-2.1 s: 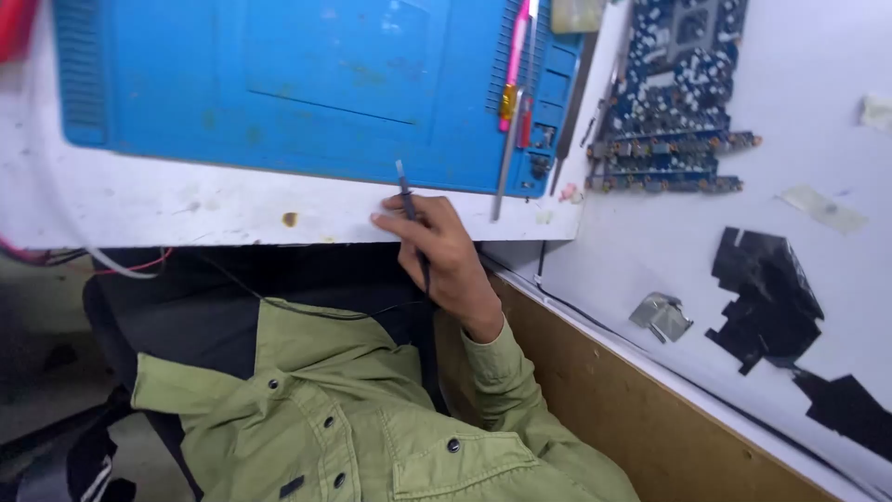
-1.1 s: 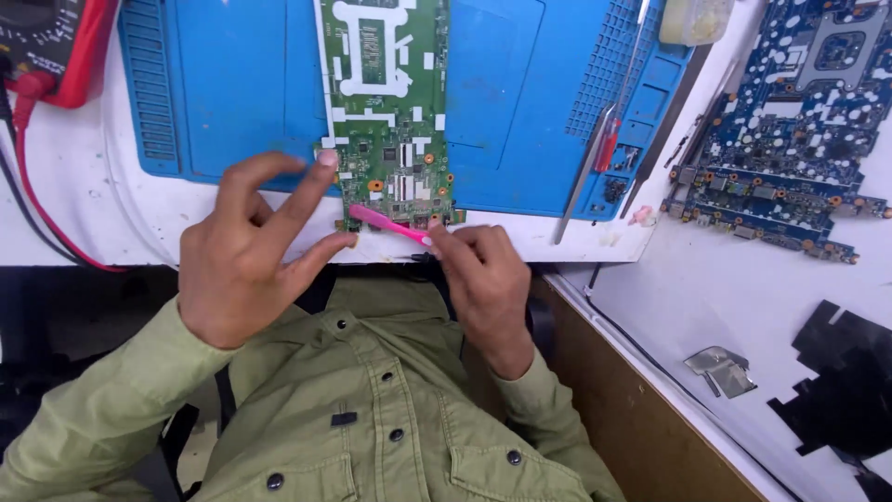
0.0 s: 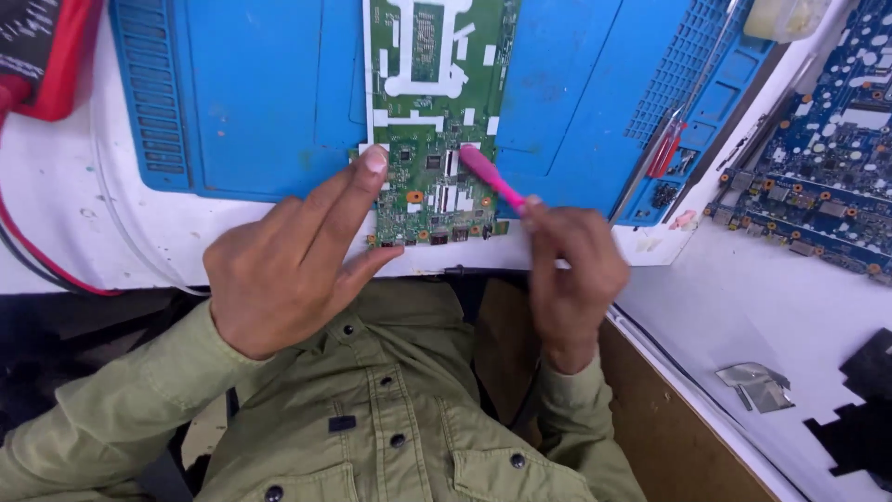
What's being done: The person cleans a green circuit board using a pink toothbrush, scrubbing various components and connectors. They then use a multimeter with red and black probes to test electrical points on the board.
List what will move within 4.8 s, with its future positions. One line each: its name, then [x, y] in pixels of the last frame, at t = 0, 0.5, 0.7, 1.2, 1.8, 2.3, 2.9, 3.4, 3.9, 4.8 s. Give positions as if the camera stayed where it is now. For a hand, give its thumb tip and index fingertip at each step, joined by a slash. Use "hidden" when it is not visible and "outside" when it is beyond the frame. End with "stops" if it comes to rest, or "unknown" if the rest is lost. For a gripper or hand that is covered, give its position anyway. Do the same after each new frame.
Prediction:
green circuit board: [435, 117] [446, 110] [441, 111] [440, 105] [438, 112] [431, 124] [423, 114] [414, 114] [411, 121] [407, 125]
pink toothbrush: [519, 204] [459, 223] [480, 200] [416, 219] [428, 224] [519, 189] [515, 215] [612, 190] [539, 201] [527, 214]
left hand: [410, 236]/[376, 165] [407, 235]/[371, 174] [403, 237]/[369, 173] [403, 244]/[366, 174] [402, 249]/[341, 166] [392, 243]/[332, 172] [386, 244]/[327, 169] [389, 247]/[325, 170] [389, 248]/[321, 168] [370, 252]/[322, 171]
right hand: [499, 245]/[492, 236] [500, 215]/[504, 212] [499, 210]/[506, 202] [468, 230]/[472, 213] [477, 227]/[484, 219] [513, 209]/[521, 200] [533, 224]/[540, 220] [598, 218]/[600, 215] [527, 236]/[528, 221] [565, 214]/[552, 210]

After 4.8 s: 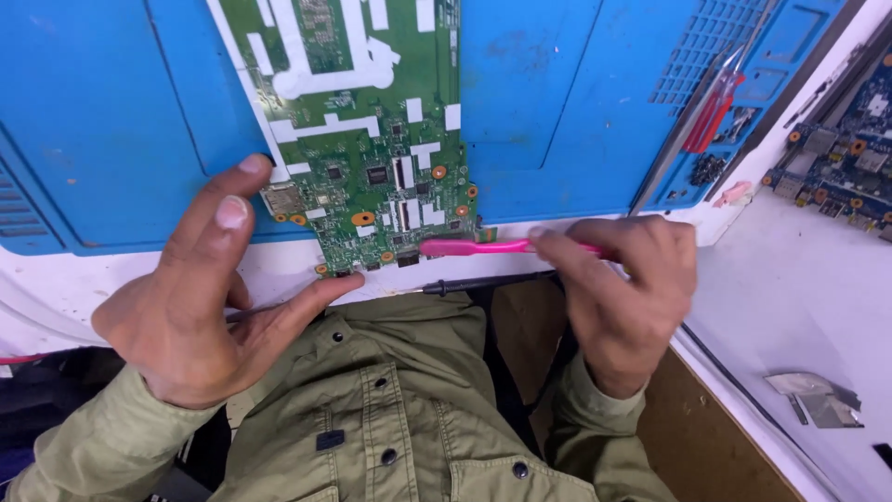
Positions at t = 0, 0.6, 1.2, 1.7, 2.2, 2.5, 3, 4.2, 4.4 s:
green circuit board: [362, 128] [372, 136] [376, 137] [376, 140] [366, 142] [365, 145] [368, 163] stops
pink toothbrush: [519, 245] [519, 242] [553, 244] [545, 236] [656, 227] [554, 231] [527, 248] [533, 249] [539, 235]
right hand: [576, 226]/[558, 223] [550, 235]/[539, 229] [576, 239]/[582, 233] [561, 229]/[570, 223] [663, 246]/[667, 222] [555, 242]/[568, 236] [543, 251]/[549, 247] [552, 247]/[563, 237] [559, 234]/[571, 226]

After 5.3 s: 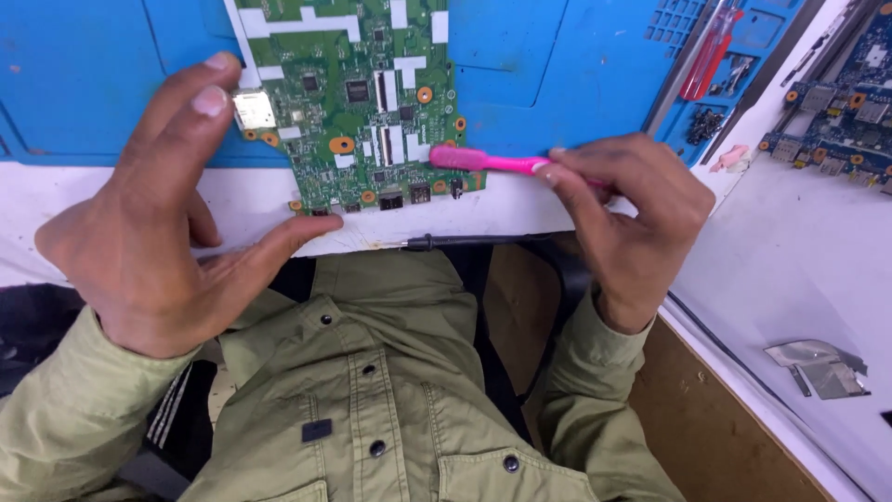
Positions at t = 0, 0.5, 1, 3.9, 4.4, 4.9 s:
green circuit board: [353, 84] [343, 94] [375, 78] stops
pink toothbrush: [532, 166] [683, 76] [675, 30] stops
black multimeter probe: [474, 240] [474, 240] [461, 246] [572, 299] [574, 232] [515, 230]
red multimeter probe: hidden hidden hidden hidden [196, 419] outside
left hand: [320, 216]/[219, 135] [338, 207]/[214, 128] [316, 207]/[183, 123] outside [244, 395]/[264, 304] [112, 187]/[234, 165]
right hand: [526, 171]/[546, 171] [633, 126]/[719, 73] [473, 286]/[475, 256] [536, 359]/[515, 287] [558, 240]/[546, 198] [433, 238]/[479, 194]

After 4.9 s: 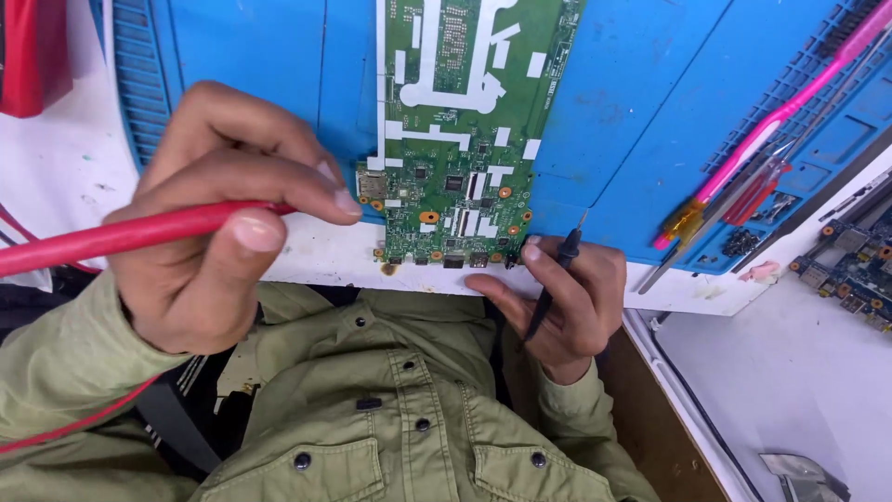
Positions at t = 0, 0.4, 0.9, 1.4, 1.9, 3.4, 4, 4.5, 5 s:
green circuit board: [463, 134] [462, 137] [456, 141] [453, 151] stops
black multimeter probe: [552, 283] [557, 284] [555, 282] [629, 330] [593, 317] [597, 305] stops
red multimeter probe: [139, 231] [306, 332] [359, 323] [402, 302] [411, 301] stops
left hand: [260, 222]/[340, 204] [388, 285]/[403, 265] [414, 264]/[427, 251] [421, 242]/[449, 230] [414, 250]/[449, 237] [415, 247]/[449, 233] [415, 252]/[450, 234] stops
right hand: [479, 279]/[533, 255] [496, 264]/[542, 255] [494, 264]/[539, 252] [605, 319]/[600, 276] [545, 278]/[551, 262] [544, 270]/[556, 257] stops

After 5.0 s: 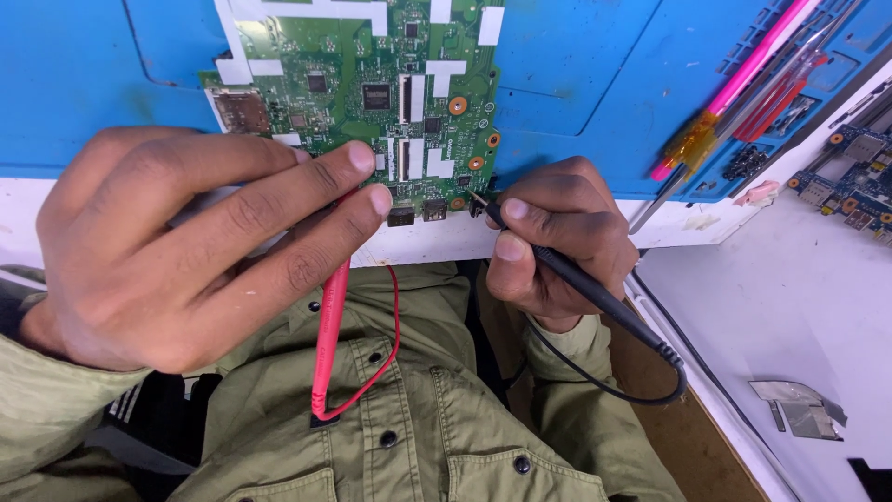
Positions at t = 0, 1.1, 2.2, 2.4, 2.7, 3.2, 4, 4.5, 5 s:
right hand: [507, 241]/[523, 219] [503, 243]/[520, 219] [500, 236]/[515, 212] [498, 236]/[513, 210] [497, 233]/[514, 208] [503, 230]/[516, 207] [526, 233]/[536, 211] [517, 226]/[536, 205] [519, 226]/[538, 204]

